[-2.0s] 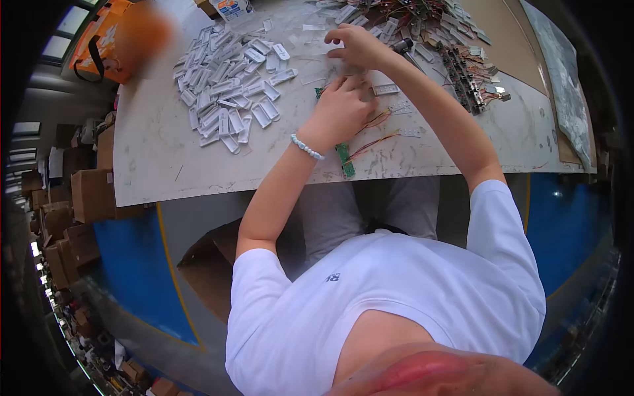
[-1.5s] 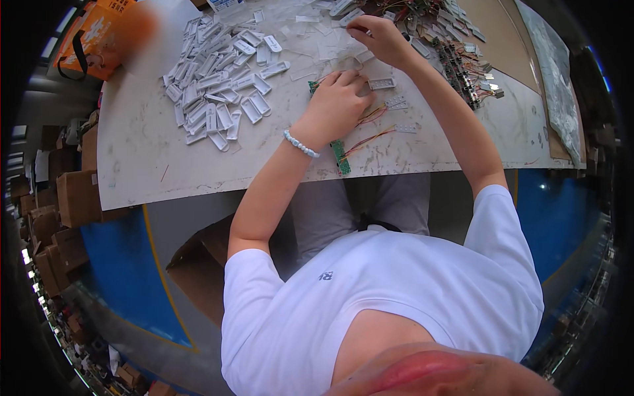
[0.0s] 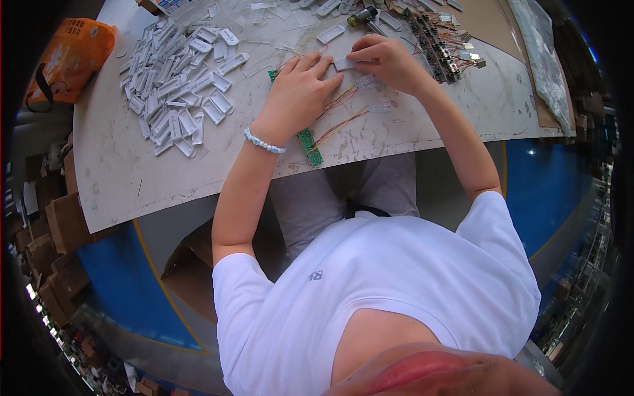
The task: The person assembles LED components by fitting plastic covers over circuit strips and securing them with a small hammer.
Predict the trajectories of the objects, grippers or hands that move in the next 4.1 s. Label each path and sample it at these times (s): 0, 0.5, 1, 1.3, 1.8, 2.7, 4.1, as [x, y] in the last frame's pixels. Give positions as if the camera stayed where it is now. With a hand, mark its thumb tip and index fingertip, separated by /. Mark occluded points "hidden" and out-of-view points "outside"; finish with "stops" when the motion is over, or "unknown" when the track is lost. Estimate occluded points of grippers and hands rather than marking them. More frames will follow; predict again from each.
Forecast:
small hammer with black grip: [383, 35] [391, 46] [408, 65] [398, 80] [408, 69] [433, 79] [433, 79]
white plastic housing: hidden hidden hidden hidden hidden [357, 55] [346, 66]
right hand: [358, 67]/[349, 57] [382, 61]/[380, 40] [411, 82]/[404, 80] [409, 103]/[407, 84] [417, 92]/[416, 88] [374, 70]/[360, 61] [351, 63]/[348, 60]

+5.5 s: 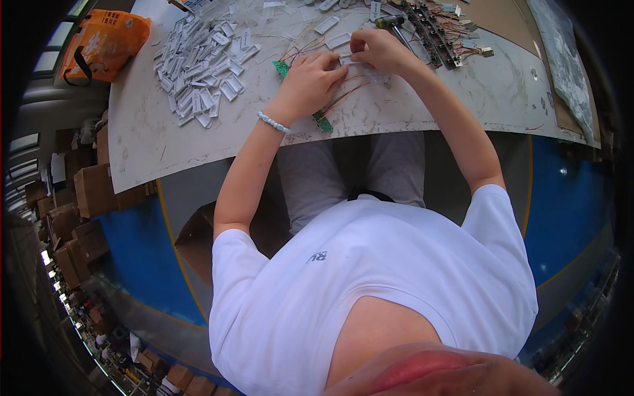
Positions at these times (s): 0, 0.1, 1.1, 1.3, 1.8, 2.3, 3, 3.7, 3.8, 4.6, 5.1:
small hammer with black grip: [408, 47] [408, 47] [408, 47] [408, 47] [408, 47] [408, 47] [408, 47] [408, 47] [410, 58] [405, 74] [397, 79]
left hand: [340, 79]/[346, 69] [339, 84]/[346, 72] [349, 86]/[349, 73] [347, 85]/[347, 72] [344, 86]/[347, 72] [343, 86]/[347, 73] [342, 86]/[347, 72] [342, 85]/[348, 72] [343, 85]/[349, 71] [350, 89]/[349, 72] [349, 91]/[349, 74]
right hand: [355, 59]/[355, 50] [354, 56]/[357, 49] [345, 33]/[346, 27] [365, 47]/[368, 43] [362, 58]/[359, 52] [360, 62]/[352, 56] [357, 62]/[353, 53] [375, 57]/[379, 37] [411, 70]/[420, 49] [415, 91]/[415, 89] [404, 99]/[407, 89]

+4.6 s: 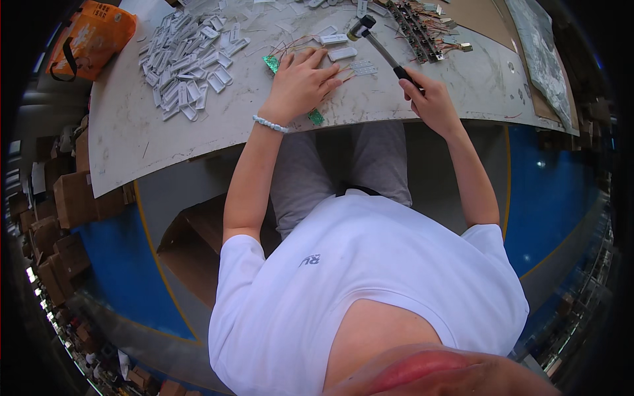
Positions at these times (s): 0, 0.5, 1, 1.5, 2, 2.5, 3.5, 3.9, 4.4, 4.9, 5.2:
small hammer with black grip: [393, 64] [386, 68] [405, 62] [398, 55] [398, 55] [398, 55] [403, 63] [391, 68] [394, 69] [393, 76] [402, 53]
left hand: [338, 81]/[336, 65] [337, 83]/[337, 68] [337, 82]/[336, 66] [336, 83]/[337, 68] [336, 84]/[337, 68] [335, 83]/[337, 69] [334, 82]/[337, 66] [334, 81]/[338, 65] [334, 82]/[338, 66] [332, 80]/[336, 63] [295, 55]/[301, 41]
right hand: [401, 82]/[401, 81] [392, 88]/[394, 79] [408, 69]/[411, 66] [349, 60]/[345, 50] [349, 58]/[346, 48] [348, 59]/[346, 48] [413, 87]/[411, 67] [390, 88]/[402, 86] [403, 91]/[401, 88] [404, 99]/[407, 90] [407, 75]/[410, 68]

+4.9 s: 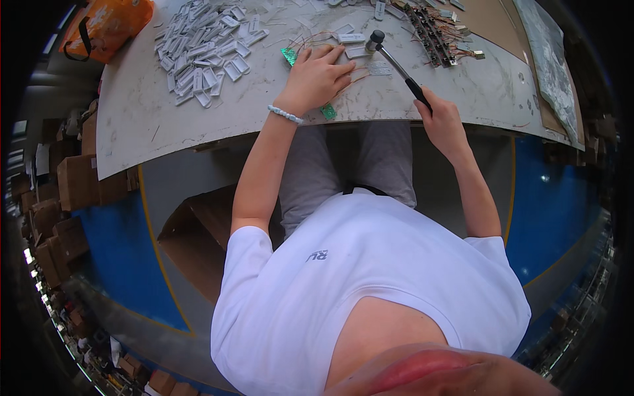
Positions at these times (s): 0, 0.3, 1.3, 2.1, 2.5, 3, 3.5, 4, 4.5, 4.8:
small hammer with black grip: [408, 78] [417, 57] [423, 43] stops
white plastic housing: hidden hidden [410, 63] [377, 59] [371, 52] [370, 59] stops
left hand: [348, 78]/[353, 62] [314, 50]/[321, 37] [355, 63]/[351, 58] [350, 57]/[345, 55] [352, 58]/[346, 61] [353, 60]/[347, 55] [354, 57]/[359, 49] [358, 61]/[363, 52] [354, 81]/[364, 73] [363, 87]/[365, 76]
right hand: [417, 101]/[421, 93] [421, 79]/[424, 72] [410, 66]/[407, 58] [379, 54]/[373, 50] [381, 46]/[374, 44] [374, 58]/[370, 54] [369, 61]/[371, 57] [369, 62]/[373, 57] [369, 62]/[373, 55] [338, 34]/[344, 28]

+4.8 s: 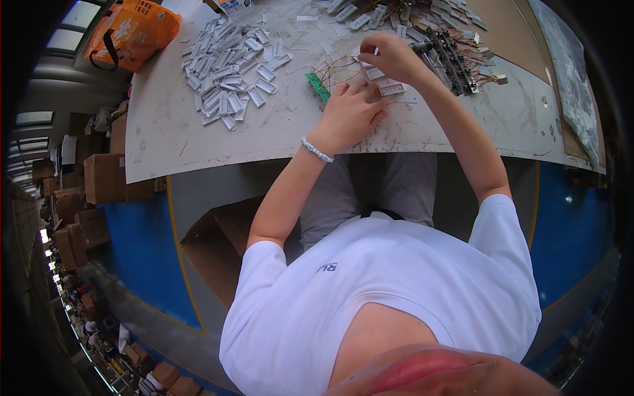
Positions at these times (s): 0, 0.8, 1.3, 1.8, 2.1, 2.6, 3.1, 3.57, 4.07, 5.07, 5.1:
small hammer with black grip: [439, 76] [439, 76] [439, 76] [439, 76] [439, 76] [439, 76] [439, 76] [443, 86] [441, 116] [438, 83] [438, 84]
left hand: [383, 115]/[385, 103] [379, 110]/[387, 101] [375, 111]/[387, 101] [373, 110]/[387, 101] [373, 110]/[387, 100] [373, 111]/[386, 101] [375, 111]/[385, 100] [375, 110]/[385, 99] [373, 108]/[384, 98] [269, 69]/[263, 56] [267, 70]/[263, 57]
right hand: [359, 59]/[365, 53] [407, 93]/[411, 86] [395, 88]/[390, 77] [393, 88]/[383, 78] [398, 88]/[389, 81] [398, 91]/[391, 82] [397, 92]/[390, 82] [450, 112]/[455, 91] [449, 130]/[447, 124] [449, 99]/[451, 90] [449, 98]/[452, 88]

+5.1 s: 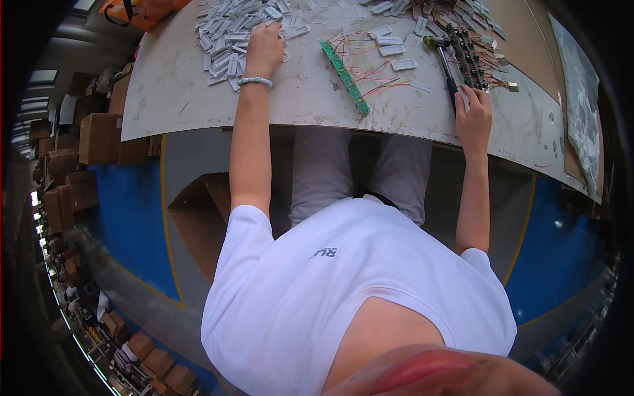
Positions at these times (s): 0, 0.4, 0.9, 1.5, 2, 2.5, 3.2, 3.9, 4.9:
white plastic housing: hidden hidden [410, 85] [459, 99] [451, 92] [421, 91] [407, 94] [407, 91] [412, 96]
left hand: [282, 40]/[279, 27] [282, 37]/[282, 31] [387, 94]/[404, 93] [397, 78]/[390, 70] [391, 81]/[388, 75] [399, 84]/[396, 80] [397, 84]/[401, 76] [398, 83]/[409, 73] [394, 114]/[401, 106]
right hand: [459, 93]/[463, 85] [453, 88]/[458, 80] [430, 89]/[416, 78] [461, 99]/[460, 91] [451, 92]/[451, 84] [422, 88]/[417, 82] [412, 92]/[410, 87] [408, 90]/[408, 88] [411, 92]/[417, 88]

